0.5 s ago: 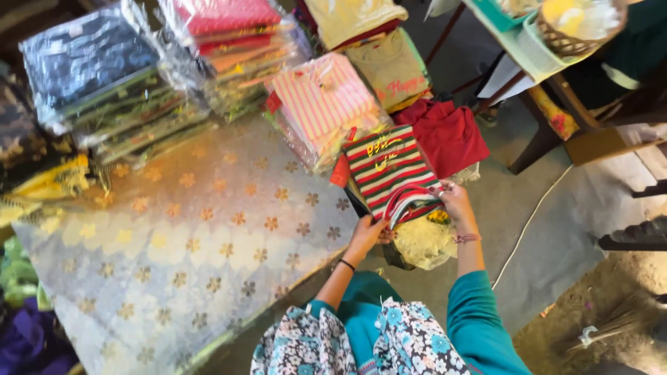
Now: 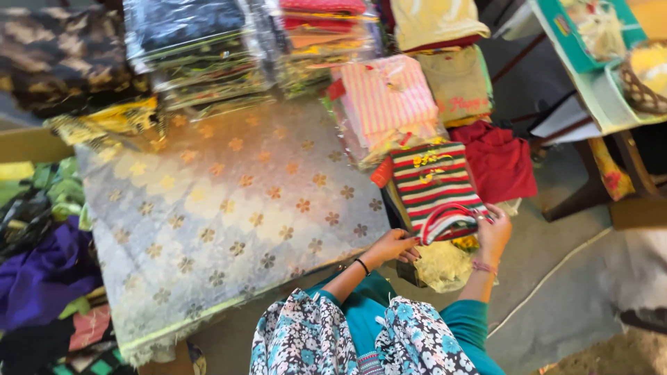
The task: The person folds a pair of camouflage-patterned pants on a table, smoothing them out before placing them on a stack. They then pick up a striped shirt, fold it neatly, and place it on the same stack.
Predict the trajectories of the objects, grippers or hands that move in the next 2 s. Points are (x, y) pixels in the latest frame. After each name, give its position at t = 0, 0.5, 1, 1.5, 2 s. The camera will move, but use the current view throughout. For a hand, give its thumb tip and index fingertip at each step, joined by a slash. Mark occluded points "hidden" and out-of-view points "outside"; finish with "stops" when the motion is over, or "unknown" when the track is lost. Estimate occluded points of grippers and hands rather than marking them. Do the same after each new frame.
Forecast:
red, green and white striped shirt: (438, 191) (432, 189) (448, 249) (538, 271) (432, 184)
left hand: (418, 237)/(417, 243) (376, 230)/(377, 227) (417, 221)/(428, 175) (517, 276)/(522, 250) (411, 176)/(412, 175)
right hand: (476, 211)/(488, 204) (463, 210)/(493, 201) (470, 230)/(476, 195) (509, 247)/(497, 233) (454, 176)/(455, 168)

